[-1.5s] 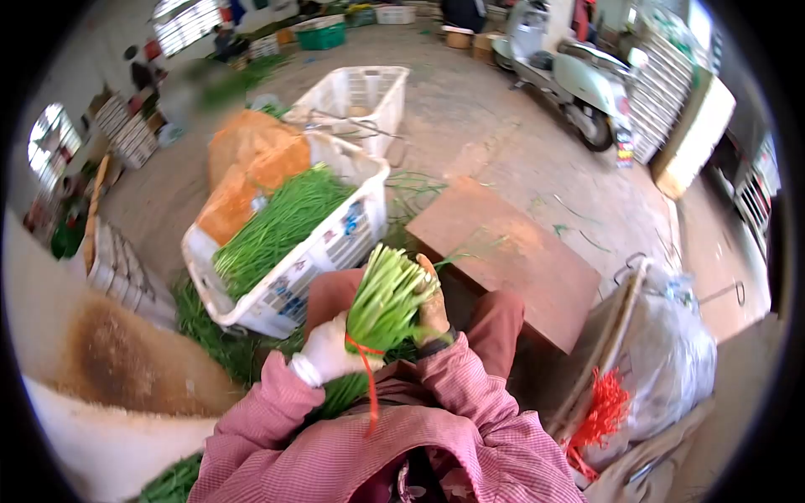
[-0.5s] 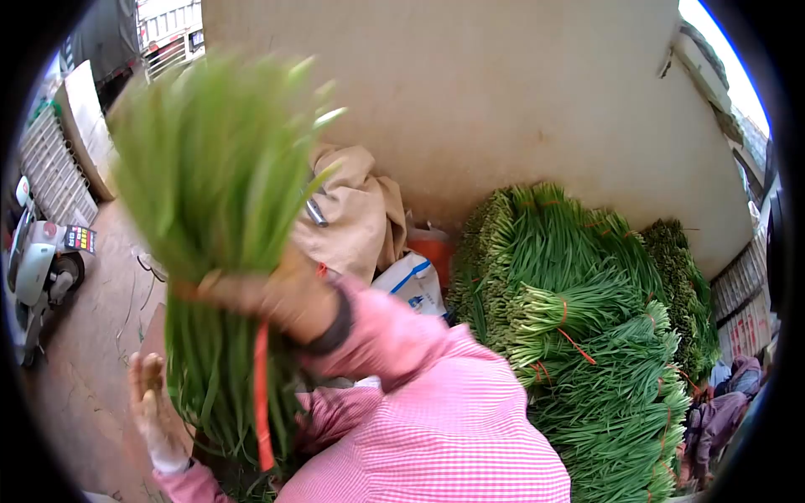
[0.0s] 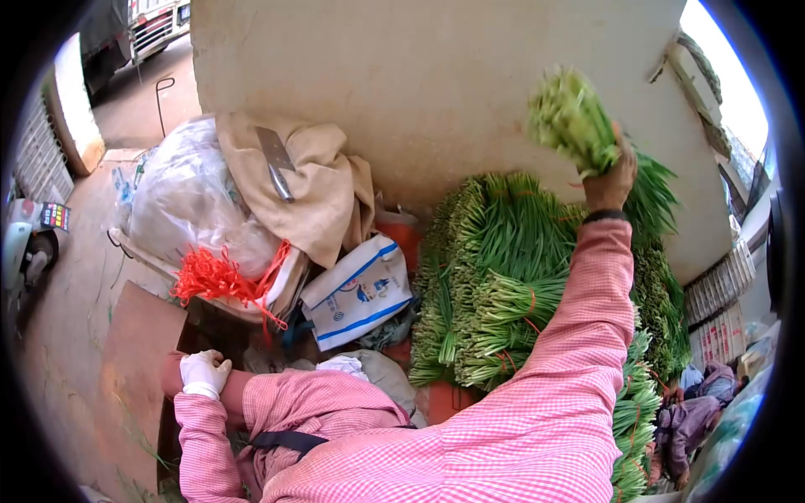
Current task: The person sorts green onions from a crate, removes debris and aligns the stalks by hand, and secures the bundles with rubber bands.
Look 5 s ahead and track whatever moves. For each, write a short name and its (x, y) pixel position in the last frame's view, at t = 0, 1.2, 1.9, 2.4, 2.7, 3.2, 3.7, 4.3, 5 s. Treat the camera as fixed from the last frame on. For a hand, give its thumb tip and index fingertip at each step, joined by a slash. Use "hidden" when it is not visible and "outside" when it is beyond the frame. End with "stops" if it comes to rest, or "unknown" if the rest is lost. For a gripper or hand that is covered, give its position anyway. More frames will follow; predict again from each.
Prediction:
tied bundle of green onions: (601, 151) (543, 265) (631, 220) hidden hidden hidden hidden hidden hidden
red tie band: hidden hidden hidden hidden hidden (150, 235) (138, 338) stops
left hand: (228, 364)/(219, 361) (200, 382)/(201, 397) (204, 383)/(199, 388) (199, 402)/(200, 409) (191, 407)/(192, 410) (156, 467)/(151, 464) (147, 426)/(134, 428) outside unknown
right hand: (571, 158)/(607, 128) (533, 284)/(530, 250) (613, 194)/(634, 182) (353, 182)/(349, 172) (245, 262)/(237, 246) (84, 223)/(87, 220) (107, 362)/(108, 356) (125, 429)/(119, 421) outside

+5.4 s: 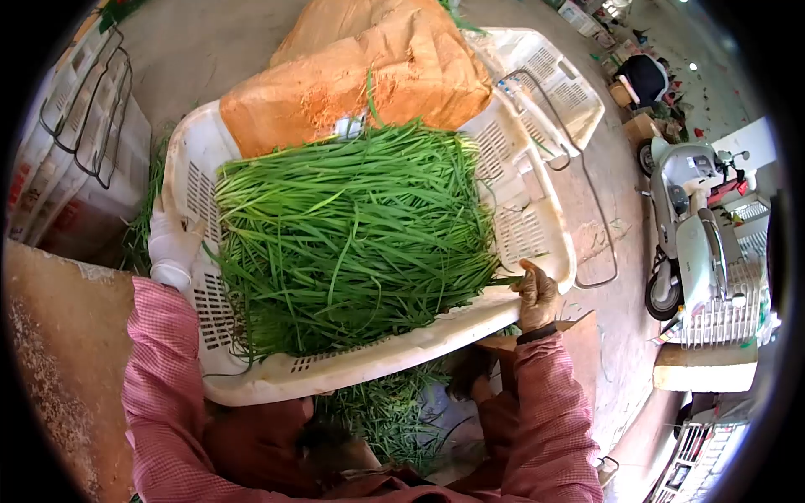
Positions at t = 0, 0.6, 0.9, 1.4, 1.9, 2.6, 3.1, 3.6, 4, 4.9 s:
white plastic crate of green onions: (358, 245) (381, 238) (391, 236) (397, 231) (365, 217) stops
loose bunch of green onions: hidden (435, 285) (450, 271) (465, 260) (469, 257) (404, 306) hidden hidden outside outside
left hand: (195, 220)/(162, 179) (407, 307)/(434, 272) (457, 294)/(456, 260) (453, 277)/(455, 243) (442, 297)/(441, 235) (433, 342)/(443, 293) unknown
right hand: (531, 270)/(521, 265) (539, 274)/(533, 265) (542, 277)/(535, 267) (563, 276)/(555, 264) (509, 240)/(514, 203) (390, 325)/(433, 260) unknown

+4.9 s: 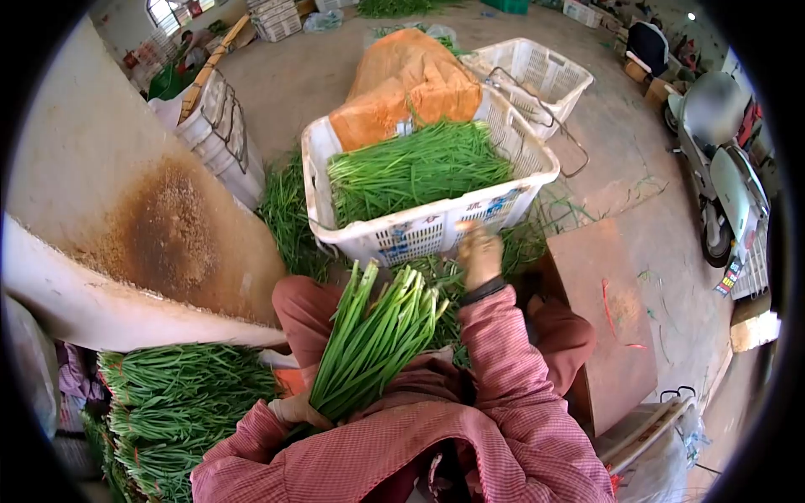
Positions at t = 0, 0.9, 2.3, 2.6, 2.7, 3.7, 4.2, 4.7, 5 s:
loose bunch of green onions: (365, 346) (356, 346) (341, 343) (337, 345) (344, 340) (359, 340) (359, 342) (331, 335) (338, 327)
left hand: (338, 424)/(353, 401) (332, 407)/(331, 380) (283, 344)/(292, 321) (295, 360)/(295, 339) (299, 357)/(297, 337) (329, 380)/(324, 352) (326, 375)/(323, 349) (324, 410)/(329, 398) (326, 413)/(332, 402)
right hand: (482, 220)/(465, 223) (475, 289)/(480, 268) (405, 314)/(411, 277) (450, 264)/(444, 268) (435, 315)/(434, 299) (448, 270)/(442, 269) (392, 309)/(396, 301) (493, 314)/(488, 298) (464, 282)/(466, 271)

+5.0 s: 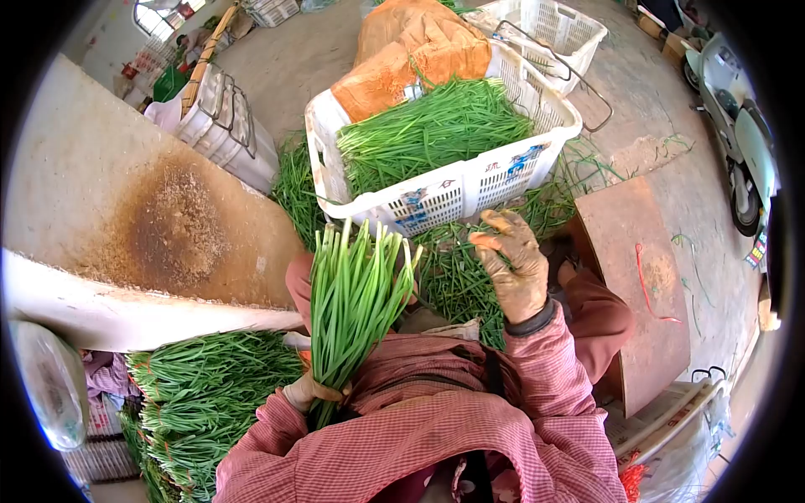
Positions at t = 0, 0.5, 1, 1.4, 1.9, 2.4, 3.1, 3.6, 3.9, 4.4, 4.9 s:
loose bunch of green onions: (350, 308) (374, 337) (381, 338) (377, 333) (370, 327) (363, 328) (398, 301) (425, 324) (414, 320) (415, 319) (410, 324)
left hand: (340, 398)/(347, 387) (351, 406)/(355, 385) (354, 397)/(353, 373) (354, 394)/(353, 369) (351, 404)/(361, 382) (351, 406)/(360, 388) (354, 359)/(341, 323) (380, 374)/(415, 336) (390, 365)/(401, 339) (399, 368)/(400, 339) (375, 340)/(396, 336)
right hand: (478, 254)/(478, 241) (445, 264)/(438, 263) (418, 300)/(417, 290) (474, 287)/(484, 239) (508, 214)/(503, 206) (422, 299)/(425, 288) (441, 257)/(412, 252) (434, 250)/(387, 275) (509, 285)/(505, 279) (491, 272)/(498, 243) (445, 296)/(436, 284)

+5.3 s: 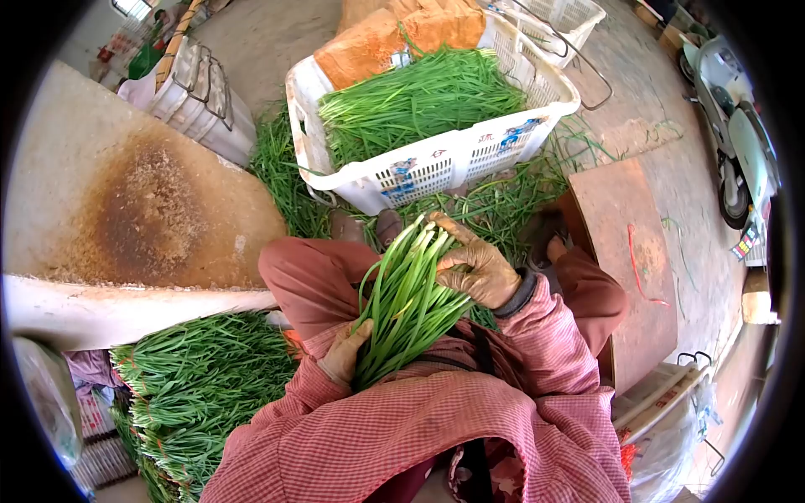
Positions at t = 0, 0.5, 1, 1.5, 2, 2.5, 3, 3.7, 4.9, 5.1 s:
loose bunch of green onions: (405, 308) (405, 308) (408, 306) (399, 299) (377, 277) (325, 194) (252, 207) (466, 212) (507, 188) (506, 180)
left hand: (370, 322)/(389, 316) (370, 326)/(388, 320) (358, 324)/(390, 309) (383, 349)/(405, 318) (384, 330)/(392, 285) (333, 226)/(343, 183) (250, 218)/(265, 183) (426, 124)/(402, 77) (317, 78)/(313, 79) (431, 101)/(409, 78)
right hand: (437, 286)/(434, 273) (552, 214)/(568, 204) (532, 188)/(526, 196) (442, 234)/(410, 235) (472, 243)/(446, 249) (301, 214)/(288, 162) (276, 272)/(255, 182) (470, 257)/(447, 216) (514, 252)/(476, 203) (516, 244)/(483, 196)

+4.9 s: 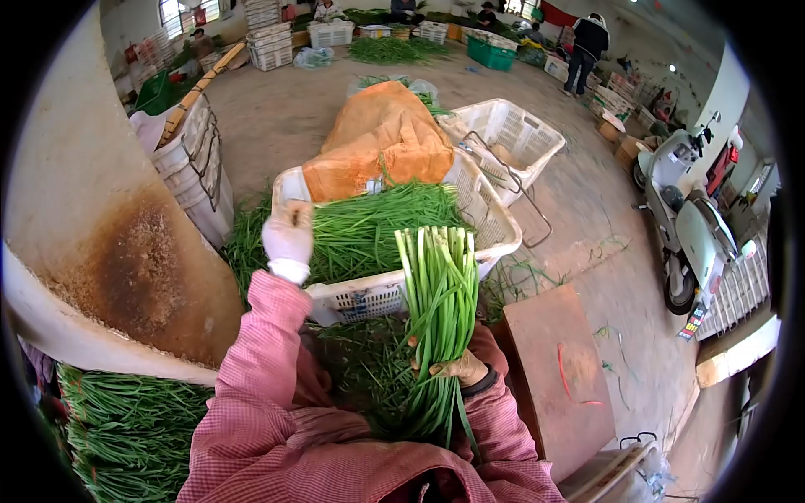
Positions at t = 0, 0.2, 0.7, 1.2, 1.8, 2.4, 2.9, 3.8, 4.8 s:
white plastic crate of green onions: (387, 239) (387, 239) (387, 239) (387, 239) (391, 239) (374, 234) (360, 233) stops
loose bunch of green onions: (440, 327) (440, 321) (468, 357) (576, 430) (553, 409) hidden hidden hidden hidden
left hand: (309, 214)/(306, 214) (392, 269)/(380, 247) (334, 223)/(330, 220) (238, 280)/(234, 260) (277, 264)/(256, 248) (286, 259)/(278, 247) (286, 256)/(275, 239) stops
right hand: (441, 374)/(416, 337) (442, 369)/(422, 332) (485, 397)/(464, 369) (569, 421)/(565, 421) (586, 376)/(603, 368) (422, 228)/(423, 213) (318, 248)/(327, 233) (323, 228)/(314, 221) (308, 232)/(302, 207)

